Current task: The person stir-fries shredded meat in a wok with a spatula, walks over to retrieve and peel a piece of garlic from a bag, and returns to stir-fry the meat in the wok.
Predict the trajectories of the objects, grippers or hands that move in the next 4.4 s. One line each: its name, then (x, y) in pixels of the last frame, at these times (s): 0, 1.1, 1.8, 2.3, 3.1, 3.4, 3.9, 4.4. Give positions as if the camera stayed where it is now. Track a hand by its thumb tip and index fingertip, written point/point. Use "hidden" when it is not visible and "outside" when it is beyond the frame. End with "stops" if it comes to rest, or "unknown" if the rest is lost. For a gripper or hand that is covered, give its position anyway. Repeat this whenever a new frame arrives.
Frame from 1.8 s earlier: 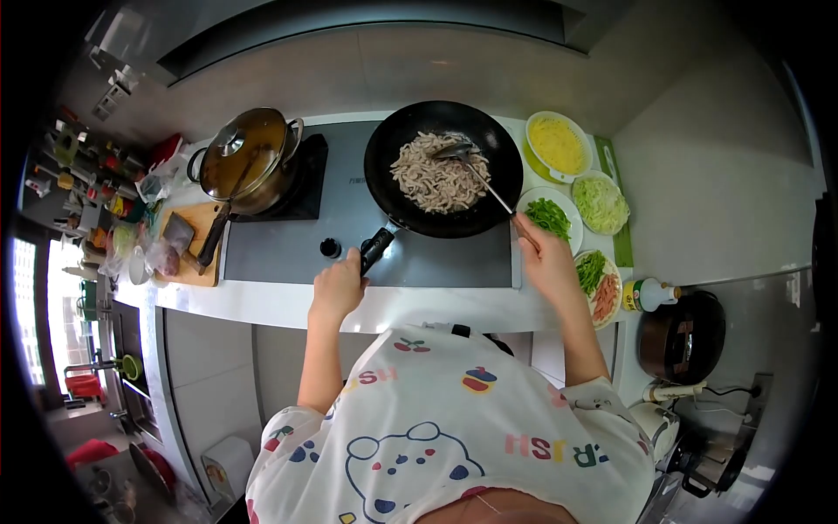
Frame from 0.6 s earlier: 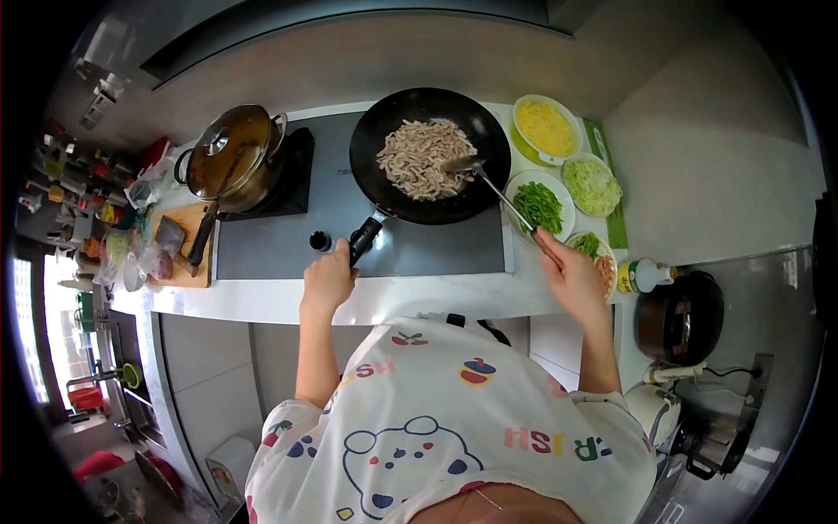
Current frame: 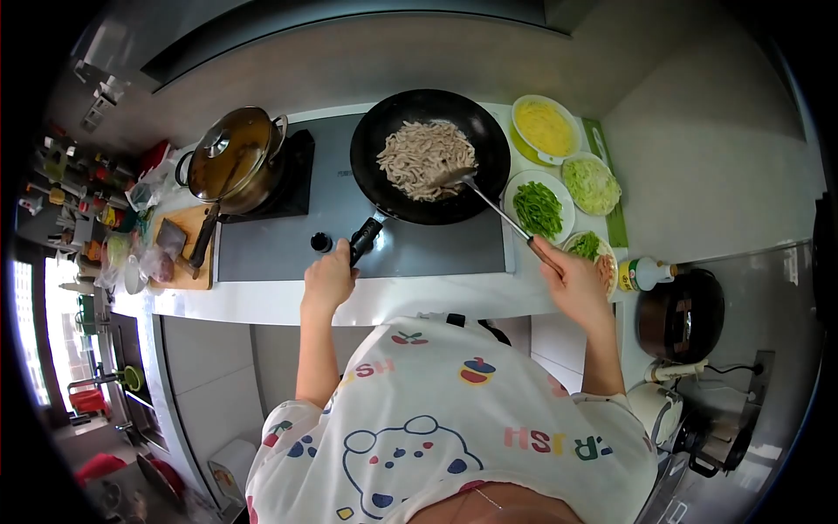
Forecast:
metal spatula: (498, 210) (453, 179) (463, 171) (482, 189) (477, 204) (499, 211) (488, 210) (461, 199)
left hand: (354, 272)/(342, 254) (355, 271)/(343, 252) (360, 274)/(343, 253) (359, 277)/(345, 235) stops
right hand: (546, 268)/(540, 239) (496, 225)/(485, 198) (493, 223)/(493, 195) (491, 249)/(500, 226) (500, 278)/(508, 255) (556, 271)/(552, 239) (551, 257)/(540, 234) (517, 236)/(508, 219)

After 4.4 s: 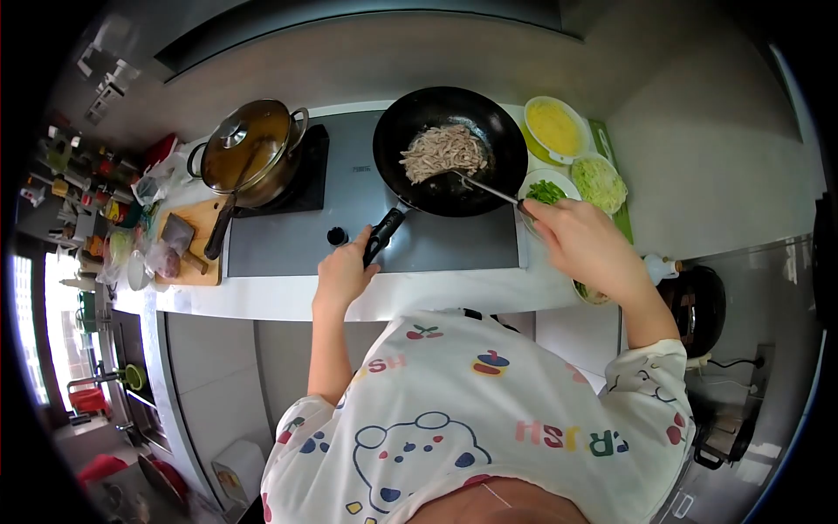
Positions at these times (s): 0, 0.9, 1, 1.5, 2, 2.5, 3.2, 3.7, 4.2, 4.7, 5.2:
metal spatula: (492, 191) (478, 147) (488, 151) (505, 157) (502, 179) (506, 198) (521, 191) (512, 210) (504, 192) (482, 161) (495, 173)
left hand: (373, 271)/(366, 227) (374, 270)/(366, 226) (371, 270)/(365, 227) (375, 268)/(366, 226) (374, 264)/(362, 246) stops
right hand: (546, 227)/(536, 210) (535, 167)/(516, 153) (553, 169)/(532, 155) (558, 197)/(543, 177) (544, 228)/(533, 202) (548, 242)/(536, 218) (562, 244)/(554, 218) (555, 260)/(543, 235) (544, 241)/(536, 216) (517, 213)/(511, 185) (524, 213)/(522, 187)

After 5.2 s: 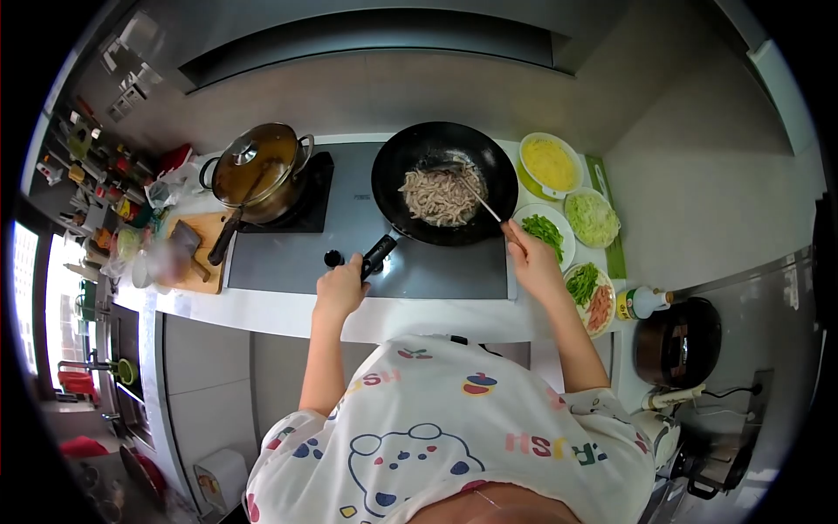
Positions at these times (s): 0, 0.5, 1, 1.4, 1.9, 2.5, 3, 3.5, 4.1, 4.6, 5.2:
metal spatula: (483, 204) (480, 206) (464, 211) (471, 223) (468, 213) (473, 221) (473, 224) (488, 240) (481, 208) (498, 217) (509, 229)
right hand: (510, 243)/(509, 219) (504, 252)/(505, 227) (509, 255)/(497, 230) (525, 269)/(509, 248) (513, 266)/(505, 239) (515, 265)/(507, 242) (517, 274)/(509, 252) (529, 285)/(522, 264) (515, 256)/(511, 234) (529, 263)/(525, 240) (544, 280)/(540, 256)

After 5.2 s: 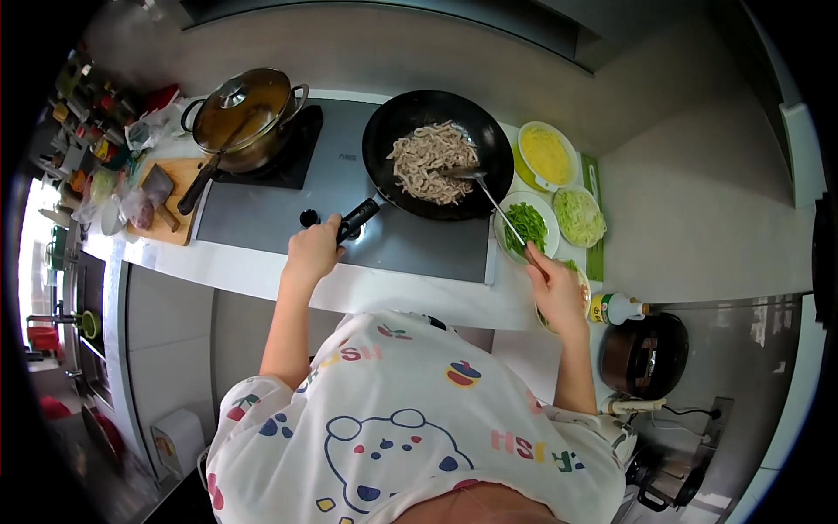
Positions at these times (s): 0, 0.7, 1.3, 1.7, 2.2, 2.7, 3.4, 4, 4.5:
metal spatula: (501, 214) (508, 228) (489, 215) (462, 209) (449, 196) (466, 161) (500, 195) (488, 191) (464, 202)
left hand: (339, 251)/(333, 230) (339, 251)/(333, 231) (341, 252)/(335, 231) (343, 252)/(335, 232) (346, 257)/(335, 231) (348, 255)/(338, 223) (351, 253)/(344, 217) stops
right hand: (530, 271)/(530, 246) (542, 284)/(540, 260) (534, 269)/(530, 248) (509, 265)/(504, 242) (493, 247)/(488, 222) (491, 208)/(490, 187) (506, 246)/(510, 230) (497, 239)/(501, 221) (485, 257)/(487, 236)

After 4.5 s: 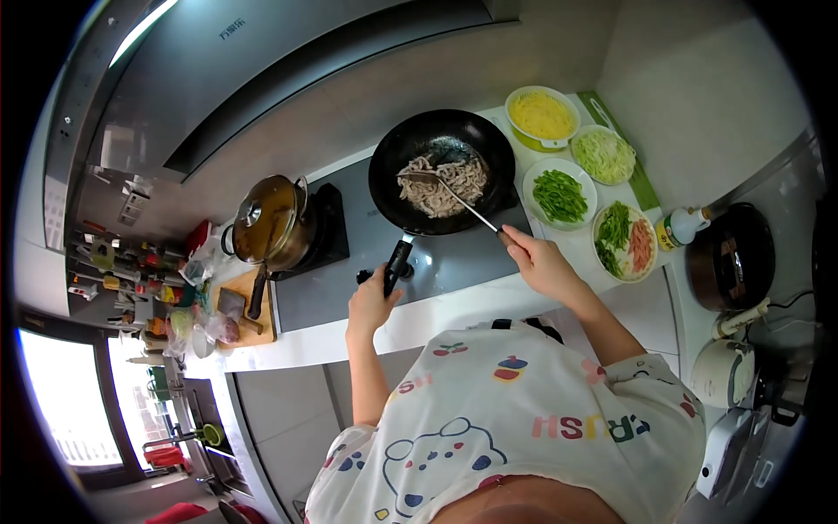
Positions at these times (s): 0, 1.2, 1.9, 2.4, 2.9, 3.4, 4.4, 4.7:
metal spatula: (469, 207) (481, 185) (483, 193) (506, 206) (507, 215) (485, 199) (445, 190) (445, 167)
right hand: (510, 245)/(506, 225) (526, 219)/(515, 200) (531, 225)/(517, 206) (562, 239)/(549, 218) (563, 245)/(550, 226) (544, 231)/(529, 213) (518, 206)/(499, 192) (508, 179)/(492, 168)

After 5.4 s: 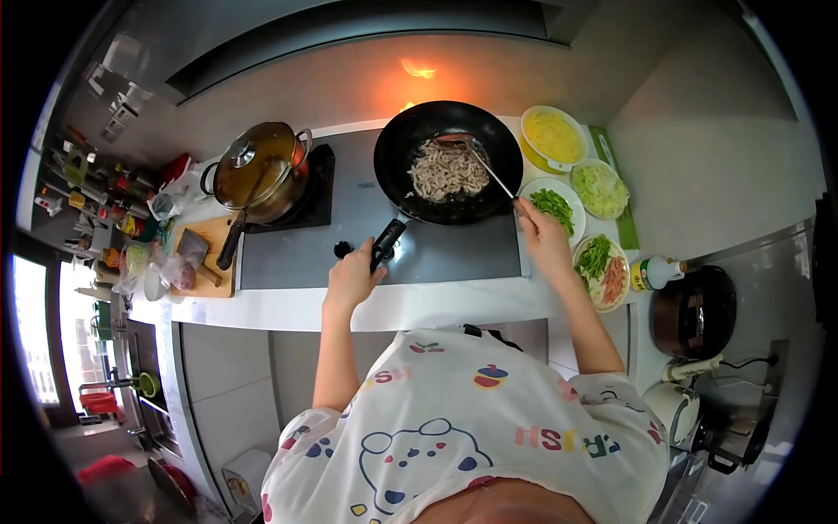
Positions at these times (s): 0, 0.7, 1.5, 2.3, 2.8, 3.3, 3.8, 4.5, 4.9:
black wok: (448, 164) (424, 166) (389, 372) hidden hidden hidden hidden hidden hidden
metal spatula: (491, 173) (463, 193) hidden hidden hidden hidden hidden hidden hidden
clear plastic bag of garlic: hidden hidden (352, 514) (352, 514) (343, 515) (323, 510) (328, 521) (338, 509) (351, 508)
green and white tote bag: hidden hidden (320, 522) (320, 522) (320, 522) outside outside stops
left hand: (382, 272)/(372, 239) (376, 267)/(360, 237) (343, 477)/(323, 479) outside outside outside outside outside outside
right hand: (524, 220)/(522, 200) (485, 230)/(490, 205) (313, 470)/(322, 476) (345, 521)/outside (325, 523)/(325, 523) outside outside (335, 510)/(336, 508) (330, 503)/(335, 502)

